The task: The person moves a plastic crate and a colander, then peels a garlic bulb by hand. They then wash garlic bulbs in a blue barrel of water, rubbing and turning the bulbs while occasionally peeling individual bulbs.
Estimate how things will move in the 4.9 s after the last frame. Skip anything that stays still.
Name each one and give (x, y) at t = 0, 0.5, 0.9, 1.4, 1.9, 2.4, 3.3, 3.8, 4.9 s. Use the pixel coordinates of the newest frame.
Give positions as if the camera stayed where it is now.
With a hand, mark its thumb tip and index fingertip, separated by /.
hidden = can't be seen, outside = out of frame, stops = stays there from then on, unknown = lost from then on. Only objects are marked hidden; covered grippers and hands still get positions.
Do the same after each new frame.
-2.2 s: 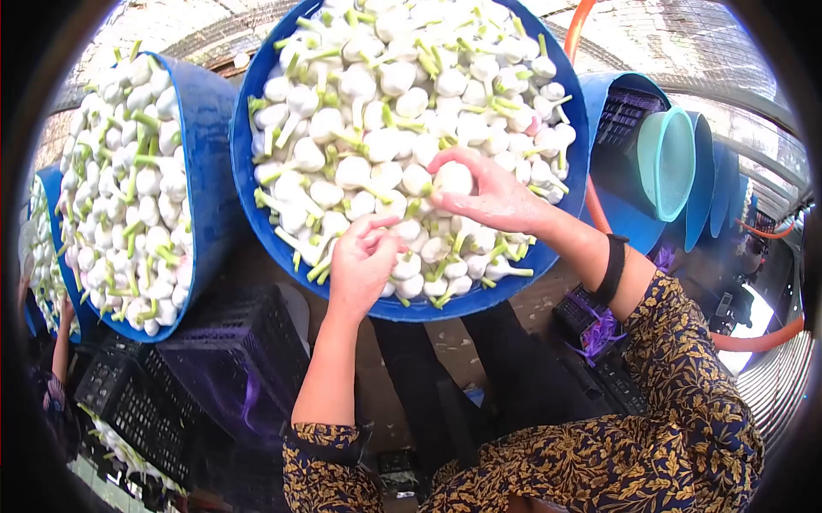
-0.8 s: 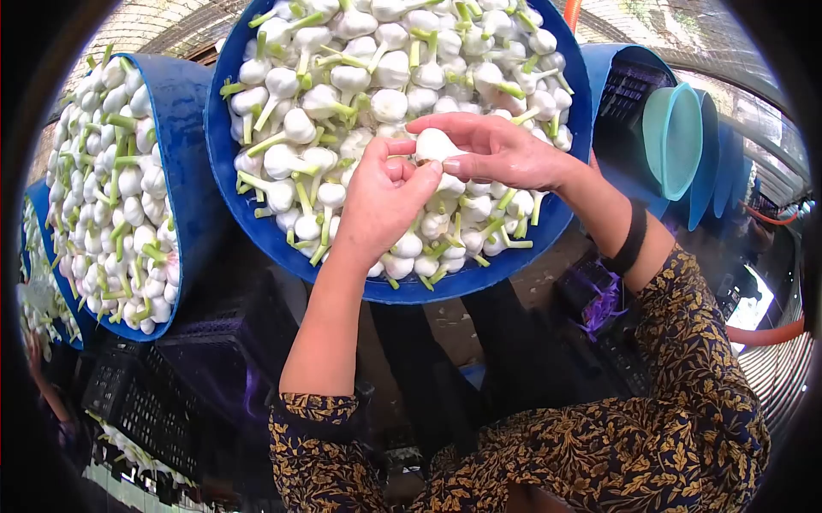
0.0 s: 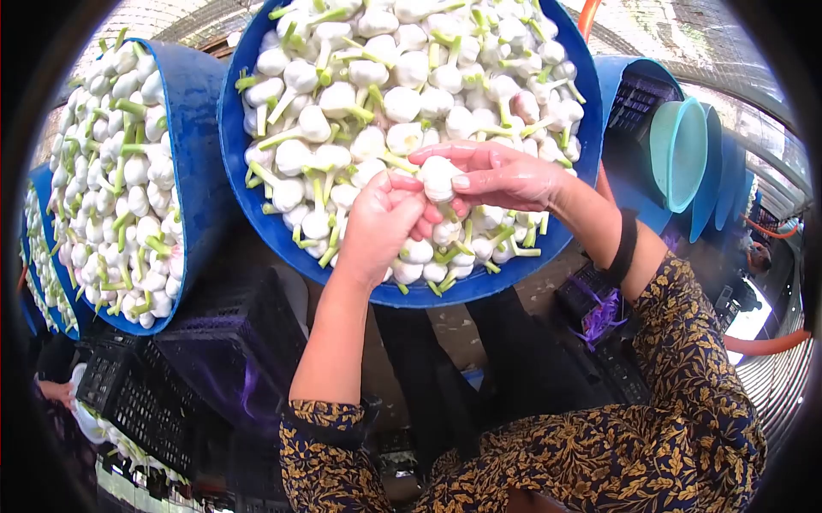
left hand: (420, 190)/(419, 184) (278, 197)/(226, 186) (278, 201)/(229, 186) (278, 201)/(231, 185) (280, 198)/(232, 183) (279, 199)/(231, 184) (437, 242)/(402, 206) (377, 347)/(384, 337) (386, 441)/(386, 436)
right hand: (454, 180)/(415, 157) (376, 115)/(369, 73) (342, 18)/outside (484, 90)/(499, 46) (419, 238)/(389, 182) (357, 181)/(349, 156) (446, 204)/(433, 225) (460, 221)/(458, 183) (442, 305)/(436, 261)

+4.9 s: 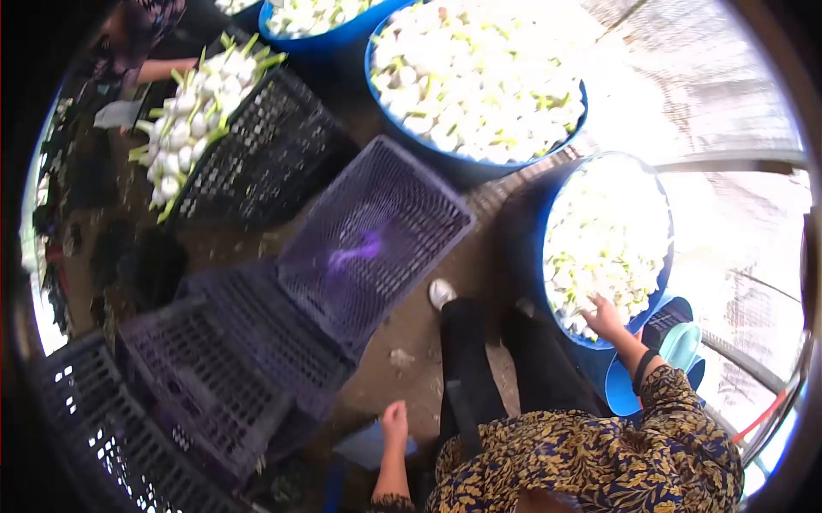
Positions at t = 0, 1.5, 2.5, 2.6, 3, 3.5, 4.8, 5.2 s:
left hand: (402, 404)/(402, 401) (424, 145)/(422, 135) (356, 113)/(352, 117) (354, 124)/(346, 127) (376, 97)/(370, 101) stops
right hand: (579, 315)/(586, 297) (490, 147)/(495, 124) (459, 107)/(455, 75) (439, 105)/(435, 74) (430, 119)/(431, 95) (444, 128)/(435, 105) (423, 74)/(424, 51) (439, 51)/(437, 40)

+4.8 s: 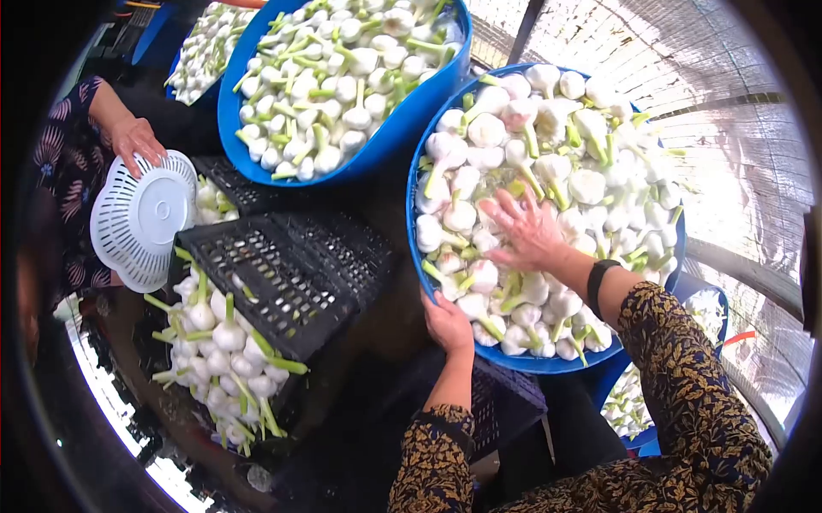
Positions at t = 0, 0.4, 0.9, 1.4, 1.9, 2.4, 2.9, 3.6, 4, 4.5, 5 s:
right hand: (490, 251)/(486, 199) (515, 229)/(507, 192) (527, 160)/(535, 120) (538, 188)/(538, 151) (614, 161)/(627, 135) (607, 188)/(610, 165) (575, 247)/(598, 209) (536, 318)/(547, 281) (478, 292)/(475, 252) (479, 290)/(476, 254) (444, 172)/(444, 126)

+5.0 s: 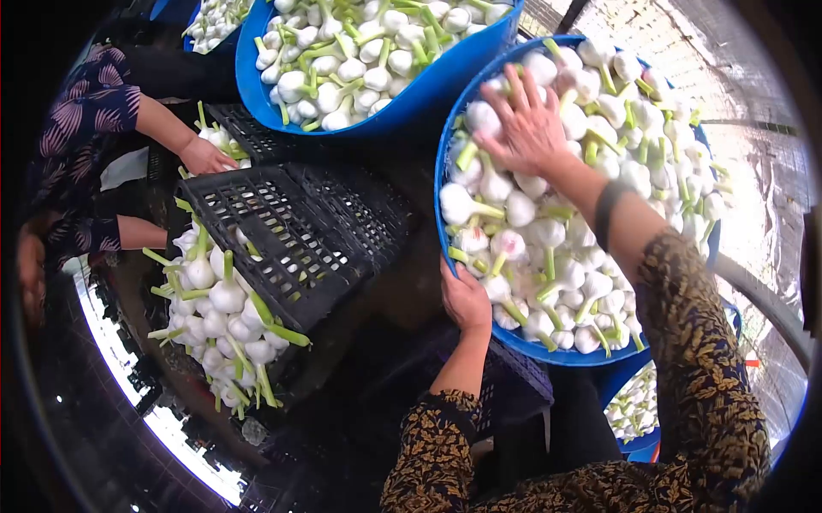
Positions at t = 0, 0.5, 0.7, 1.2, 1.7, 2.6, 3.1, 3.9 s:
right hand: (482, 134)/(487, 83) (493, 163)/(494, 106) (508, 156)/(504, 108) (582, 109)/(590, 75) (590, 161)/(603, 131) (669, 210)/(693, 186) (618, 252)/(639, 226) (565, 299)/(577, 264)

